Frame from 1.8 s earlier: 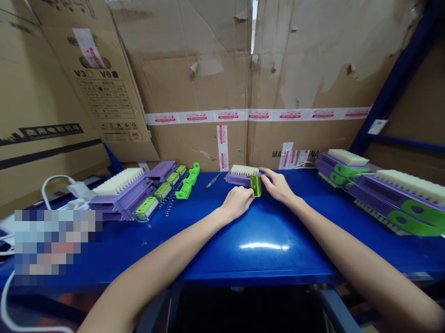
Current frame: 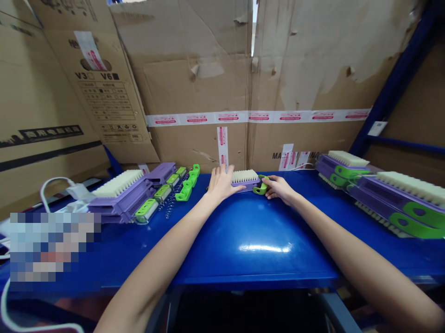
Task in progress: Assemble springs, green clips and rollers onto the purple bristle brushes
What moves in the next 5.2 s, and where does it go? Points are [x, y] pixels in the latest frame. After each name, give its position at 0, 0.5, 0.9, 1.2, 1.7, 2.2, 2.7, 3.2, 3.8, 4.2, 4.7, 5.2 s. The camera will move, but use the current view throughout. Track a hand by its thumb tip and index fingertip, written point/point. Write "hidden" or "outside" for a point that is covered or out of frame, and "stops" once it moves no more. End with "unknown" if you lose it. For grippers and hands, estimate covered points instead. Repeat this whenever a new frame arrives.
purple brush with white bristles: [244, 179] [249, 179] [248, 179] [248, 180] [250, 180] [249, 181] [249, 183] stops
left hand: [244, 187]/[233, 169] [255, 191]/[243, 172] [252, 190]/[244, 172] [252, 192]/[246, 172] [255, 194]/[248, 169] [250, 191]/[251, 172] [250, 190]/[251, 174] [248, 190]/[254, 171] [249, 190]/[258, 172] stops
right hand: [261, 180]/[262, 179] [262, 179]/[262, 179] [261, 179]/[262, 178] [261, 177]/[262, 177] [259, 177]/[260, 173] [257, 178]/[259, 171] [256, 181]/[258, 170] [256, 181]/[259, 169] [256, 181]/[259, 170] [257, 181]/[259, 172] stops

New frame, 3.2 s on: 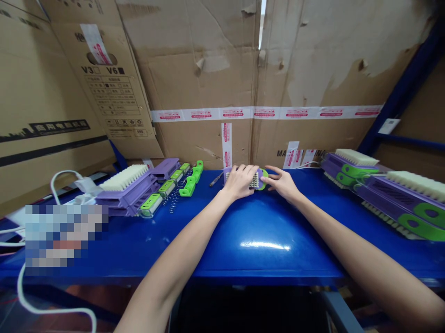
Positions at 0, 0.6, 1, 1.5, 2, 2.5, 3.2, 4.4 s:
green plastic clip: [264, 179] [264, 179] hidden hidden hidden [261, 186] stops
left hand: [252, 187]/[258, 168] [253, 187]/[262, 169] [254, 187]/[261, 171] [254, 188]/[261, 170] [255, 188]/[262, 170] [258, 188]/[255, 170] [256, 187]/[253, 171] [261, 185]/[252, 173]

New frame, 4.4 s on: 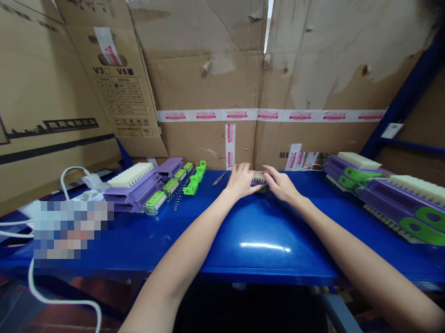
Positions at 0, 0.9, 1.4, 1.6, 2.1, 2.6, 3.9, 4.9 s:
green plastic clip: [263, 189] [261, 191] [254, 189] [254, 189] [252, 187] [245, 184] [238, 183] [239, 184]
left hand: [263, 186]/[254, 174] [254, 181]/[260, 175] [250, 178]/[256, 174] [258, 180]/[255, 174] [251, 178]/[256, 175] [243, 174]/[246, 173] [244, 176]/[234, 173] [244, 177]/[237, 174]

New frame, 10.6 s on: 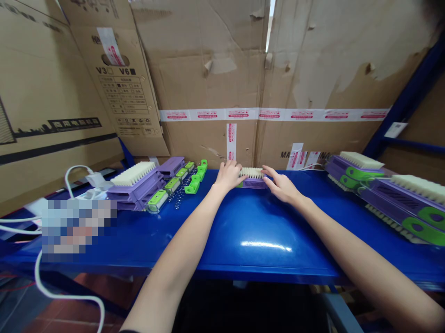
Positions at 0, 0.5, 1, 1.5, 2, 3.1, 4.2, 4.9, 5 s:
purple brush with white bristles: [252, 178] [251, 177] [252, 177] [252, 177] [246, 173] stops
green plastic clip: [240, 185] [239, 185] [239, 184] hidden hidden [232, 180] stops
left hand: [248, 176]/[240, 171] [248, 176]/[240, 172] [246, 170]/[239, 170] [250, 180]/[242, 171] [242, 178]/[235, 169] [216, 171]/[212, 168] [215, 174]/[211, 170] [217, 177]/[212, 172] [217, 177]/[214, 172]

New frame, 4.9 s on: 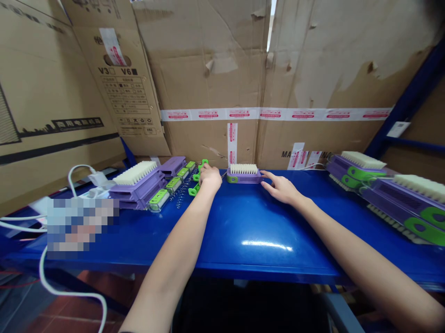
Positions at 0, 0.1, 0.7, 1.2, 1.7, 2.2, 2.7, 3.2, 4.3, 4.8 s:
green plastic clip: [194, 190] [194, 190] [197, 189] [201, 187] [209, 189] hidden hidden hidden hidden hidden
left hand: [218, 177]/[213, 171] [218, 177]/[215, 172] [223, 183]/[223, 175] [223, 185]/[223, 176] [236, 191]/[238, 187] [258, 192]/[260, 192] [258, 194]/[260, 193] [257, 194]/[260, 194] [253, 195]/[255, 196] [252, 188]/[253, 186]

